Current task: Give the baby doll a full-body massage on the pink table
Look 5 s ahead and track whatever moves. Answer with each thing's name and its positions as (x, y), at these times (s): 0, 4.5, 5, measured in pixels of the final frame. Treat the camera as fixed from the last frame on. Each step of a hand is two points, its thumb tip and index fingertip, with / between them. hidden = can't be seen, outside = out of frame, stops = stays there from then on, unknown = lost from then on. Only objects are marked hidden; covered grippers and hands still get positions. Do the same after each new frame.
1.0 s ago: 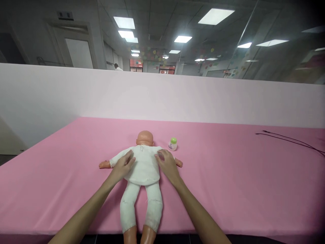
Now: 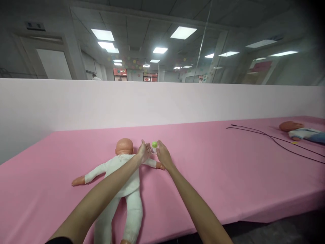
left hand: (146, 139)/(153, 144) (119, 169)/(120, 174) (114, 178)/(117, 182)
right hand: (157, 148)/(155, 141) (130, 169)/(127, 175) (127, 177)/(126, 181)

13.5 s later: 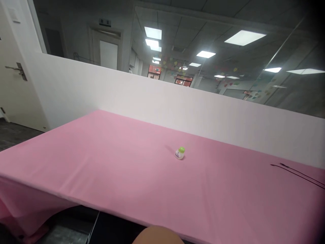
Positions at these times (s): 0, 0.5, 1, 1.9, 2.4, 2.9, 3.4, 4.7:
baby doll with white cloth body: hidden hidden (155, 189) (146, 165) (144, 164) (144, 165) stops

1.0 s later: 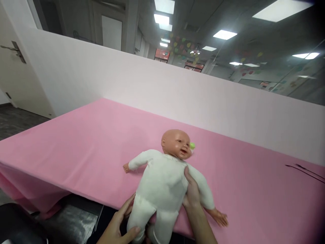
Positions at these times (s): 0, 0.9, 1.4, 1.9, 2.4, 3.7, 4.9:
baby doll with white cloth body: (162, 186) (153, 160) (151, 159) (151, 160) stops
left hand: (137, 226)/(137, 194) (134, 204)/(132, 186) (139, 204)/(127, 178) (136, 193)/(132, 174) (171, 175)/(169, 163) (161, 143)/(173, 139) (156, 127)/(155, 126)

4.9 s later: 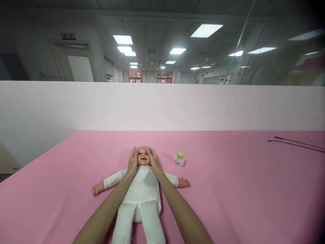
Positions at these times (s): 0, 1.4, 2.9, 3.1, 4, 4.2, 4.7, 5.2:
left hand: (137, 148)/(137, 146) (139, 150)/(137, 149) (135, 159)/(137, 153) (139, 161)/(136, 152) (130, 175)/(130, 169) (112, 179)/(112, 175) (105, 177)/(103, 176) (118, 170)/(119, 166)
right hand: (148, 149)/(146, 148) (147, 151)/(146, 149) (148, 159)/(148, 151) (145, 164)/(149, 150) (152, 169)/(153, 174) (169, 176)/(172, 181) (176, 187)/(183, 181) (170, 164)/(169, 160)

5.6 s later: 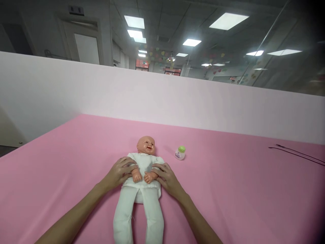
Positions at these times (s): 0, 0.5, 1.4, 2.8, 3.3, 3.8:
left hand: (133, 172)/(139, 168) (111, 150)/(111, 152) (113, 150)/(115, 155) (128, 167)/(131, 162) (115, 155)/(116, 156) (126, 167)/(133, 164)
right hand: (155, 175)/(149, 172) (177, 158)/(175, 160) (172, 160)/(170, 159) (161, 169)/(160, 160) (174, 161)/(171, 158) (158, 173)/(151, 168)

